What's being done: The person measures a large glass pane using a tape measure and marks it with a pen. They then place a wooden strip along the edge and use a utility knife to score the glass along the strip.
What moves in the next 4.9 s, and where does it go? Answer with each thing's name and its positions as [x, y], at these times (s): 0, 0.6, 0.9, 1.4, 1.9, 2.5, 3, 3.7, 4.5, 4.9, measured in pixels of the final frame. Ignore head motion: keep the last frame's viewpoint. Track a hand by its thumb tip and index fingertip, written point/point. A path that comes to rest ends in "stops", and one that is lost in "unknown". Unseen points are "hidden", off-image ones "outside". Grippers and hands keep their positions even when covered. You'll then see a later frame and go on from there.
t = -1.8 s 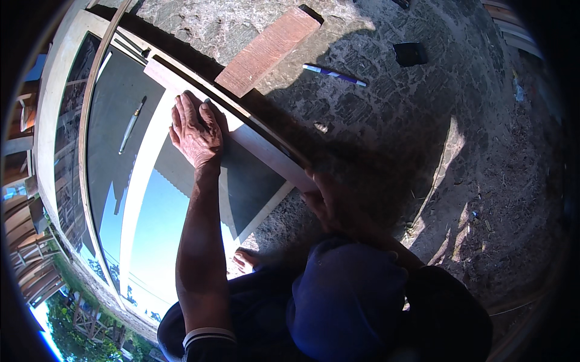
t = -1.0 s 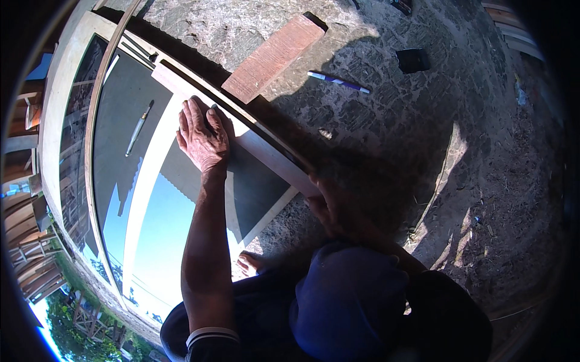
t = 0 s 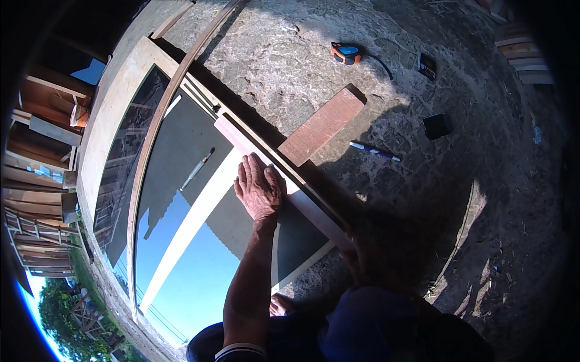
pinkish wooden strip: [285, 183] [286, 184] [285, 183] [286, 183] [288, 183] [303, 194] [266, 155] [300, 195] [299, 191] [300, 188]
pen-shaped metal glass cutter: [197, 169] [197, 169] [197, 169] [197, 169] [197, 169] [197, 169] [188, 158] [358, 228] [367, 250] [366, 251]
left hand: [270, 170]/[250, 156] [270, 169]/[251, 156] [271, 168]/[252, 155] [271, 169]/[253, 154] [295, 189]/[266, 165] [306, 187]/[287, 162] [289, 186]/[276, 156] [308, 206]/[264, 164] [312, 205]/[267, 162] [314, 202]/[269, 163]
right hand: [343, 254]/[350, 234] [348, 254]/[352, 235] [346, 252]/[351, 234] [347, 251]/[353, 234] [349, 255]/[353, 235] [232, 172]/[226, 166] [210, 158]/[206, 149] [361, 259]/[358, 233] [353, 241]/[351, 230] [352, 241]/[350, 232]

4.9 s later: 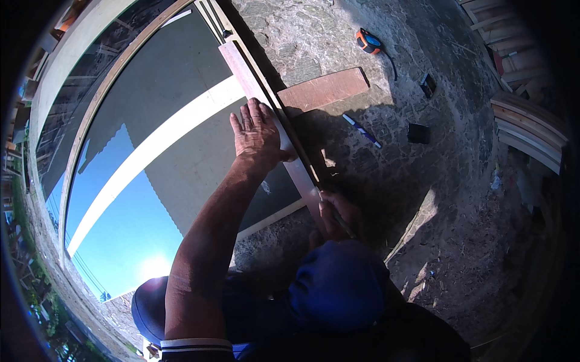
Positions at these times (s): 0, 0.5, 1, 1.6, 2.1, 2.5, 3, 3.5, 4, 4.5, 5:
pen-shaped metal glass cutter: [338, 217] [323, 174] [286, 104] [281, 98] [321, 166] [334, 165] [288, 109] stops
right hand: [325, 204]/[324, 196] [307, 163]/[307, 158] [270, 93]/[272, 89] [267, 90]/[270, 88] [304, 155]/[304, 151] [312, 154]/[310, 147] [271, 99]/[273, 93] [269, 99]/[272, 93] stops

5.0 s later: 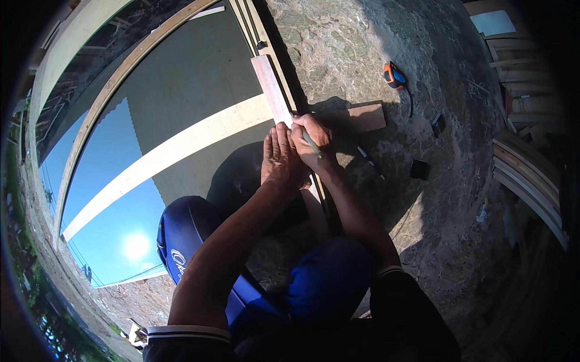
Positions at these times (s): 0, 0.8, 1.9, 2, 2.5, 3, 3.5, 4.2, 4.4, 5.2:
pen-shaped metal glass cutter: [308, 139] [307, 135] [317, 219] [308, 226] [302, 220] [303, 220] [347, 184] [311, 145] [311, 142] [308, 139]
right hand: [296, 125]/[298, 123] [294, 121]/[296, 119] [321, 207]/[326, 201] [309, 217]/[320, 208] [304, 216]/[317, 208] [305, 214]/[317, 210] [337, 168]/[333, 155] [295, 131]/[299, 125] [294, 129]/[297, 124] [294, 125]/[297, 122]

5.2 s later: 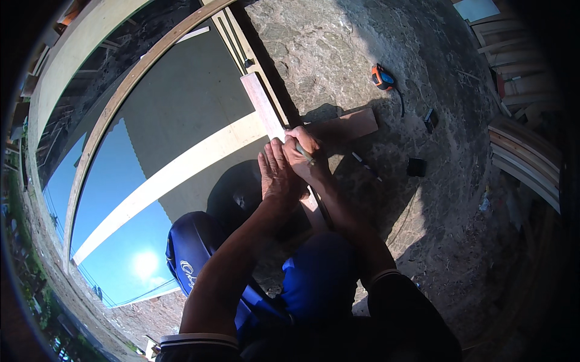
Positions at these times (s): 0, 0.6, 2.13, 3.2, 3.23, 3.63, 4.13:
pinkish wooden strip: [295, 166] [292, 168] [295, 177] [345, 106] [344, 105] [354, 118] [354, 118]
pen-shaped metal glass cutter: [303, 151] [302, 151] hidden [359, 137] [358, 136] [328, 123] [322, 126]
left hand: [304, 193]/[287, 146] [302, 193]/[287, 146] [297, 195]/[276, 146] [312, 237]/[317, 217] [311, 238]/[316, 219] [245, 185]/[229, 169] [245, 160]/[227, 143]
right hand: [288, 139]/[290, 136] [287, 137]/[289, 135] [327, 236]/[329, 233] [359, 145]/[370, 137] [358, 143]/[369, 135] [339, 137]/[329, 123] [337, 133]/[323, 116]

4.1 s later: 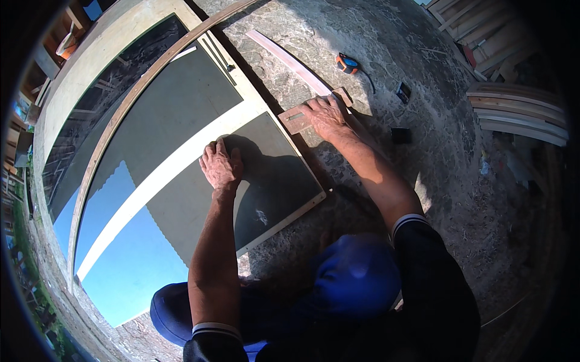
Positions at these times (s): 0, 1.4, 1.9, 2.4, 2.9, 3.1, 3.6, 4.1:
tinted glass pane: [186, 219] [206, 226] [209, 223] [211, 219] stops
metal pliers: [353, 197] [348, 195] [351, 188] [357, 161] [341, 166] [339, 177] [344, 166] [345, 173]
left hand: [236, 151]/[220, 139] [306, 214]/[317, 214] [301, 212]/[314, 210] [300, 212]/[316, 212] [299, 213]/[317, 214] [299, 213]/[315, 215] [318, 168]/[317, 175] [228, 75]/[221, 69]
right hand: [317, 118]/[301, 105] [358, 208]/[357, 195] [360, 201]/[357, 187] [359, 175]/[363, 167] [344, 179]/[346, 172] [343, 189]/[345, 181] [346, 180]/[351, 166] [346, 188]/[353, 172]

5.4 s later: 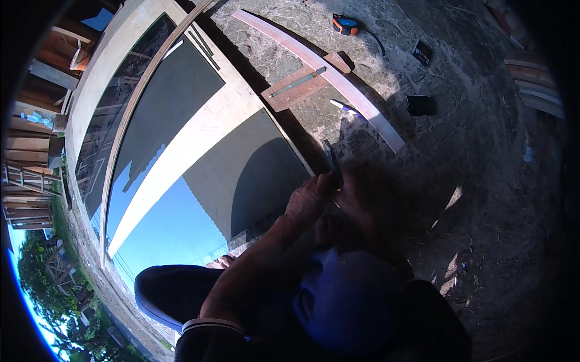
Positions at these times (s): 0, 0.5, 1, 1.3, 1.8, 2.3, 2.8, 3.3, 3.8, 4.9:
tinted glass pane: [211, 199] [211, 199] [214, 200] [215, 200] [216, 200] [216, 199] [217, 200] [216, 198] [211, 200] [192, 219]
metal pliers: [333, 163] [325, 165] [327, 165] [341, 175] [341, 187] [338, 188] [337, 189] [337, 188] [339, 168] [237, 52]
small black pad: [330, 184] [316, 191] [317, 188] [316, 190] [317, 194] [315, 195] [311, 198] [313, 197] [315, 174] [218, 69]
thin glass offcut: hidden hidden hidden hidden hidden hidden hidden [289, 150] [290, 116] [197, 47]
left hand: [334, 191]/[333, 176] [327, 213]/[335, 213] [312, 193]/[324, 191] [313, 193]/[322, 195] [316, 197]/[326, 197] [308, 199]/[320, 198] [298, 200]/[312, 197] [297, 201]/[315, 200] [300, 197]/[317, 192] [337, 216]/[340, 210]
right hand: [324, 186]/[327, 175] [319, 187]/[321, 175] [322, 185]/[323, 175] [355, 180]/[346, 166] [361, 185]/[346, 177] [357, 186]/[343, 180] [354, 188]/[349, 179] [353, 189]/[352, 180] [358, 171]/[358, 162] [252, 47]/[255, 42]

